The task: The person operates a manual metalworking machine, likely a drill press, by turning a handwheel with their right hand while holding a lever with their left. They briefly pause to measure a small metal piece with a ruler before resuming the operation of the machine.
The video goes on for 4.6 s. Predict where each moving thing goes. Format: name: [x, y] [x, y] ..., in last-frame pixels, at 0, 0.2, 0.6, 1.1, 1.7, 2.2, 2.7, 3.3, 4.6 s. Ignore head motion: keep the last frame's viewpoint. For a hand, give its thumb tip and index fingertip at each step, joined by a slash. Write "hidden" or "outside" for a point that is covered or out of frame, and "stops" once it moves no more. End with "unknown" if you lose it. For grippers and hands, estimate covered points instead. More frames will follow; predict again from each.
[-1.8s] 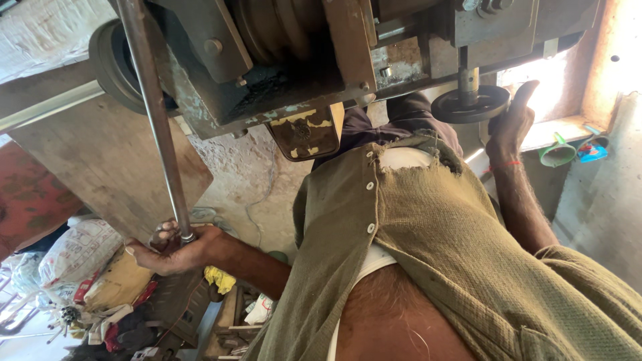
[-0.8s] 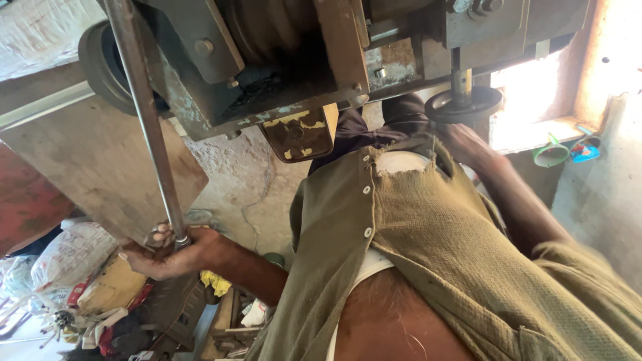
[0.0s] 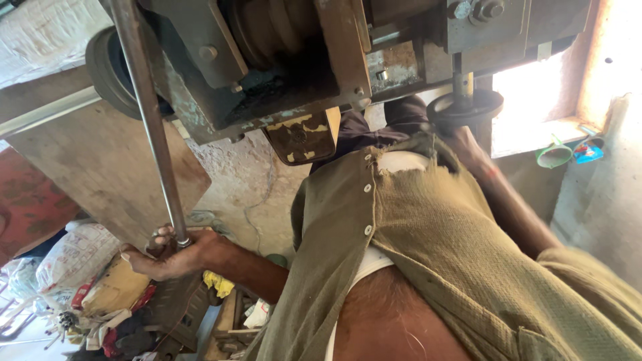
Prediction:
right hand: [436, 126]/[441, 124] [522, 99]/[485, 105] [539, 90]/[502, 122] [455, 120]/[451, 118] [445, 119]/[446, 110] [476, 119]/[473, 105] [526, 97]/[482, 103] [534, 89]/[493, 115] [474, 121]/[467, 116]

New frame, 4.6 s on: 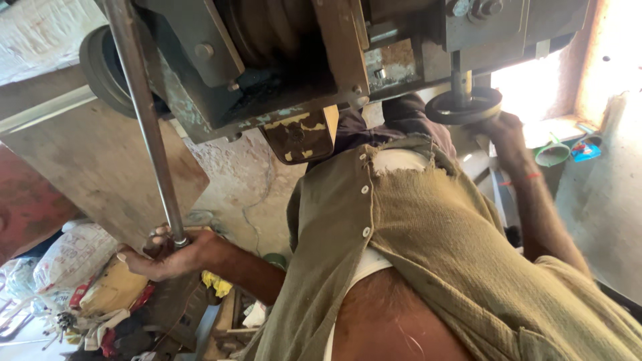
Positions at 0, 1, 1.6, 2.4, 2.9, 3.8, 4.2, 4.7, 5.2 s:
right hand: [470, 119]/[463, 114] [532, 88]/[486, 109] [451, 108]/[452, 111] [451, 122]/[448, 107] [500, 106]/[472, 112] [495, 101]/[471, 118] [480, 116]/[467, 119] [438, 110]/[446, 114] [442, 129]/[437, 128]

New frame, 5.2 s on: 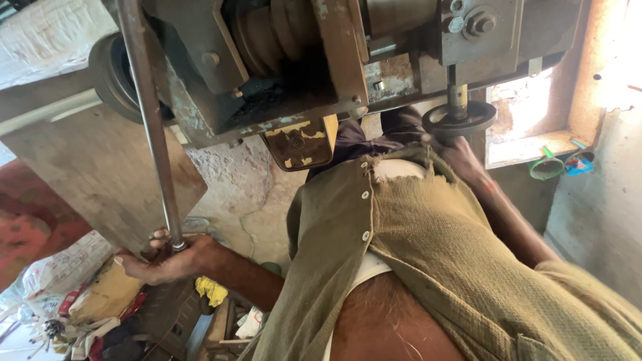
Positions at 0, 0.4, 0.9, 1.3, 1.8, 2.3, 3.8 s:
left hand: [125, 268]/[119, 249] [123, 265]/[116, 245] [118, 266]/[114, 248] [123, 265]/[116, 245] [138, 262]/[125, 249] [126, 265]/[118, 246] [123, 262]/[116, 246]
right hand: [439, 137]/[435, 136] [527, 102]/[478, 113] [529, 95]/[484, 123] [424, 126]/[424, 128] [431, 122]/[426, 116] [465, 123]/[460, 118] [436, 115]/[437, 117]

